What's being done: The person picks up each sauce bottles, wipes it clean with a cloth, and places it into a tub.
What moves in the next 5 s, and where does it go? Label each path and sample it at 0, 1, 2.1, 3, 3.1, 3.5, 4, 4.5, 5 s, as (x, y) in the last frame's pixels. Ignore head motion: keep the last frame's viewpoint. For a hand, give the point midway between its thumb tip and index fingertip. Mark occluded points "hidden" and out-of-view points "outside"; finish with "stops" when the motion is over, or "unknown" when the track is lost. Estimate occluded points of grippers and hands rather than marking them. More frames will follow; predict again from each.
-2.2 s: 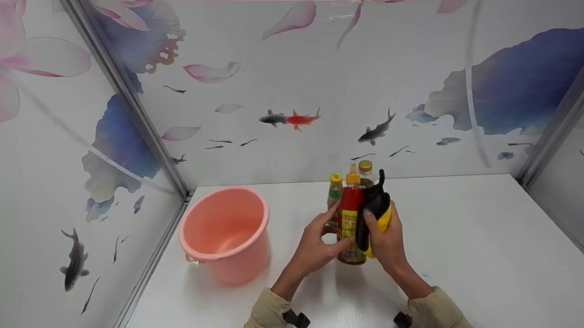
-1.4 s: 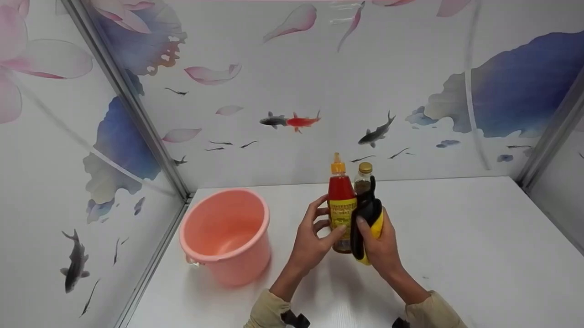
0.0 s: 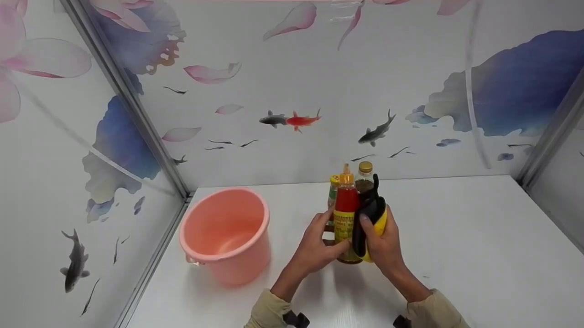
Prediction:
red sauce squeeze bottle with orange nozzle: (347, 220) (342, 210) (345, 216) (347, 216) (343, 211) (340, 207) (344, 213) (348, 224) (343, 215)
left hand: (350, 221) (344, 214) (348, 220) (347, 218) (344, 216) (341, 212) (347, 218) (352, 229) (348, 220)

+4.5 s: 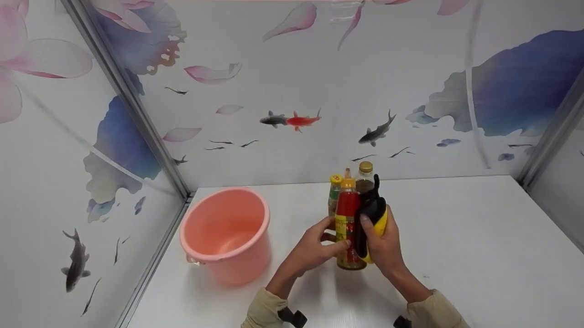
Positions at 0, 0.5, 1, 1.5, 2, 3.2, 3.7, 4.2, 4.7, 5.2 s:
red sauce squeeze bottle with orange nozzle: (349, 224) (344, 215) (339, 207) (342, 214) (349, 226) (338, 210) (325, 200) (267, 184) (240, 185) (248, 196)
left hand: (352, 229) (348, 220) (340, 213) (346, 220) (351, 230) (337, 209) (324, 200) (270, 187) (244, 187) (252, 194)
right hand: (367, 210) (364, 211) (361, 212) (364, 212) (367, 209) (359, 216) (360, 214) (364, 220) stops

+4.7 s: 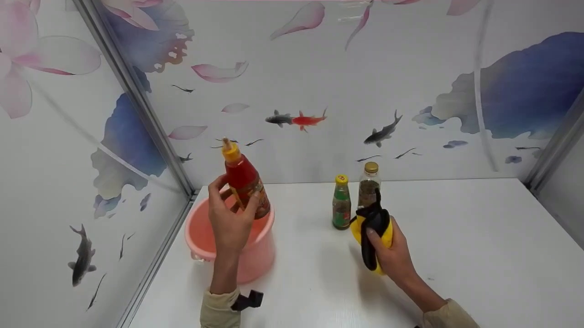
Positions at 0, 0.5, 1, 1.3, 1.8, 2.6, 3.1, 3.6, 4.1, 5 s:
red sauce squeeze bottle with orange nozzle: (245, 183) (253, 194) (255, 208) (257, 223) stops
green-labeled glass bottle with yellow cap: (341, 203) (341, 203) (341, 203) (341, 203) (341, 203) (341, 203) (341, 203) (342, 201) (342, 202) (345, 220)
left hand: (249, 185) (257, 192) (260, 201) (261, 203) (263, 201) (325, 197) (341, 203) (345, 203) (348, 205) (352, 219)

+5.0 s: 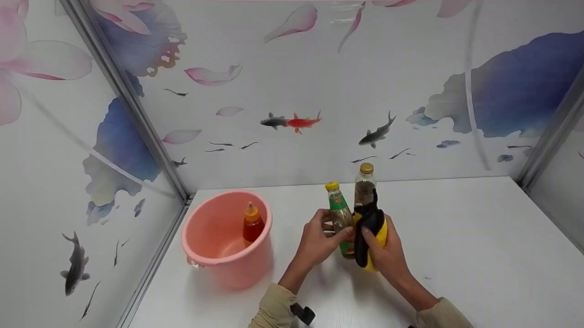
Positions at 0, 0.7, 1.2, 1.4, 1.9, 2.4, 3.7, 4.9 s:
green-labeled glass bottle with yellow cap: (342, 221) (355, 232) (359, 231) (354, 226) (345, 219) (356, 228) (351, 222) (361, 234)
left hand: (349, 221) (358, 228) (362, 226) (357, 221) (348, 216) (361, 226) (354, 220) (367, 234)

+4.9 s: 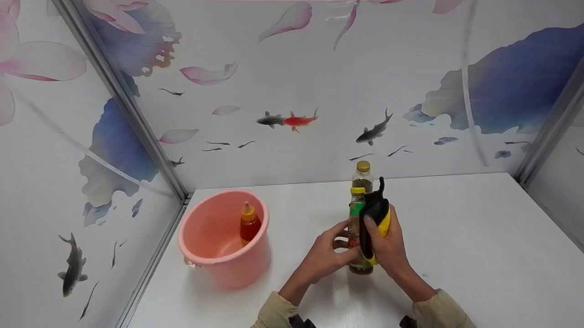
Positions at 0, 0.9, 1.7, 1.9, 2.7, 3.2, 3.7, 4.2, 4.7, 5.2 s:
green-labeled glass bottle with yellow cap: (358, 232) (347, 218) (351, 225) (357, 232) (346, 217) (346, 219) (353, 229) (355, 233) (350, 223) (344, 215)
left hand: (364, 232) (351, 219) (358, 227) (362, 232) (351, 219) (351, 221) (358, 232) (360, 234) (353, 223) (345, 214)
right hand: (371, 210) (364, 214) (366, 213) (370, 210) (364, 214) (364, 215) (367, 212) (369, 211) (366, 213) (361, 217)

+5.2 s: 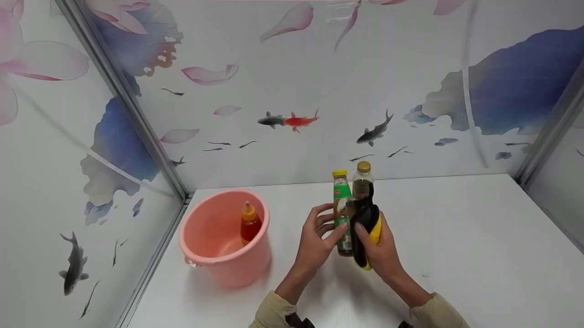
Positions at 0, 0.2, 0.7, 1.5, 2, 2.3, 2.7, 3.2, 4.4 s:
green-labeled glass bottle with yellow cap: (344, 215) (345, 216) (352, 226) (354, 228) (342, 217) (345, 220) (350, 226) (354, 230) (346, 221)
left hand: (345, 215) (347, 216) (354, 224) (358, 227) (348, 216) (349, 218) (353, 226) (358, 232) (350, 220)

